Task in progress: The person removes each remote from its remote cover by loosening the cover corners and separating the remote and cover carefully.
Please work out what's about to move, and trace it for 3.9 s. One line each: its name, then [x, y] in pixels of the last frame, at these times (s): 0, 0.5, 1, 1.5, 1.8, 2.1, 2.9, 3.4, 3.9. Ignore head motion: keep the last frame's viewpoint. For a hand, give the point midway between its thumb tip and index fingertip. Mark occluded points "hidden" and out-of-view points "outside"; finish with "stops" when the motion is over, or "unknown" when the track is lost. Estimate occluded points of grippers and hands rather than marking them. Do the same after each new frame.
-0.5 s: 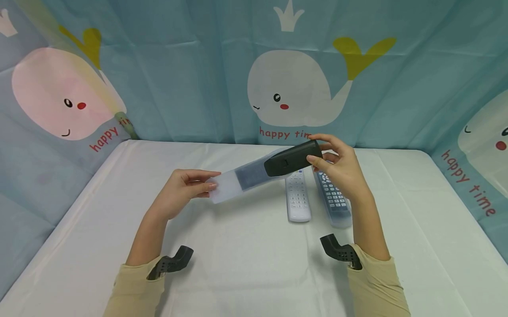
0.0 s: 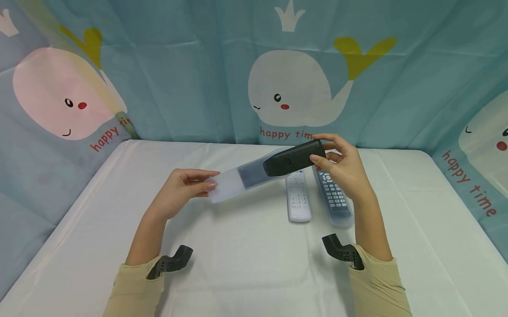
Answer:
black remote control: [283, 164] [283, 164] [287, 161] [288, 161] [296, 159] [296, 159] [289, 158] [279, 161] [277, 161]
translucent silicone remote cover: [248, 176] [247, 176] [243, 177] [242, 176] [239, 178] [239, 179] [236, 186] [230, 193] [227, 193]
left hand: [210, 181] [208, 181] [205, 181] [204, 181] [201, 181] [204, 182] [221, 184] [226, 182] [224, 181]
right hand: [309, 147] [309, 147] [313, 146] [315, 145] [323, 144] [322, 143] [312, 142] [303, 141] [302, 147]

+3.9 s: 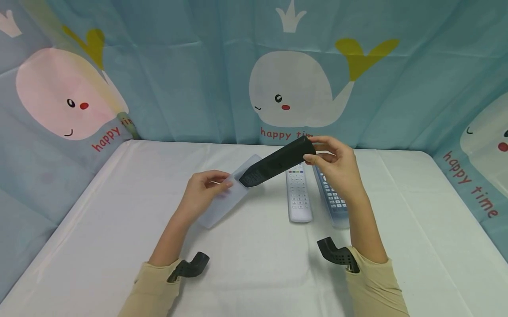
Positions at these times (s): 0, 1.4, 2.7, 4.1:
black remote control: [278, 162] [287, 152] [287, 156] [271, 171]
translucent silicone remote cover: [228, 194] [218, 189] [198, 185] [176, 186]
left hand: [225, 181] [209, 177] [189, 172] [163, 175]
right hand: [302, 148] [314, 138] [294, 150] [276, 169]

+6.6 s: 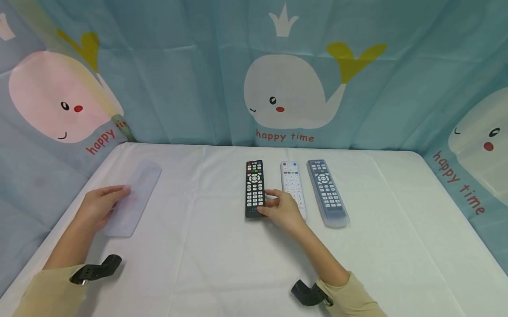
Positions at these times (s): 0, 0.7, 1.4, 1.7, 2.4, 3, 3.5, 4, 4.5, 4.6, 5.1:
left hand: [120, 190] [112, 195] [108, 192] [113, 188] [136, 177] [165, 172] [189, 168] [211, 165] [233, 164] [238, 165] [257, 168]
right hand: [256, 202] [255, 205] [258, 204] [258, 200] [268, 188] [283, 180] [292, 176] [300, 172] stops

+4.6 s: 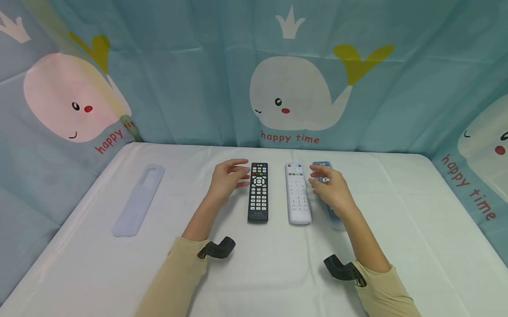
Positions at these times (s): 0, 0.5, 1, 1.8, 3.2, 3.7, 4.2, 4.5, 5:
white remote in translucent cover: [298, 193] [298, 193] [298, 193] [298, 191] [299, 181] [298, 182] [302, 178] [303, 175] [305, 172]
left hand: [242, 166] [262, 169] [279, 174] [286, 186] [286, 178] [287, 178] [288, 174] [288, 171] [288, 168]
right hand: [307, 174] [306, 175] [304, 178] [300, 186] [303, 176] [302, 175] [304, 172] [305, 170] [311, 167]

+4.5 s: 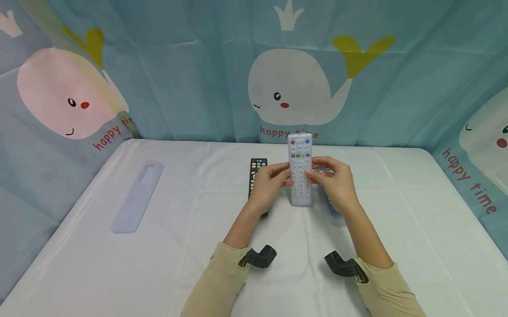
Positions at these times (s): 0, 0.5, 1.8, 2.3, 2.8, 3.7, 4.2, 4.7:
left hand: [287, 167] [288, 164] [287, 169] [285, 167] [287, 167] [291, 165] [292, 160] [291, 155]
right hand: [305, 166] [310, 162] [301, 171] [303, 167] [305, 162] [308, 154] [310, 149] [306, 149]

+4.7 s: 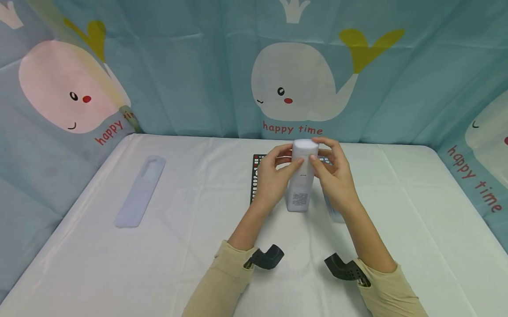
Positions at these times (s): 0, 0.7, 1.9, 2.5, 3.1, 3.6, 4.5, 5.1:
left hand: [295, 152] [300, 148] [301, 152] [297, 149] [291, 147] [289, 146] [288, 145] [298, 148]
right hand: [310, 146] [310, 147] [312, 151] [310, 155] stops

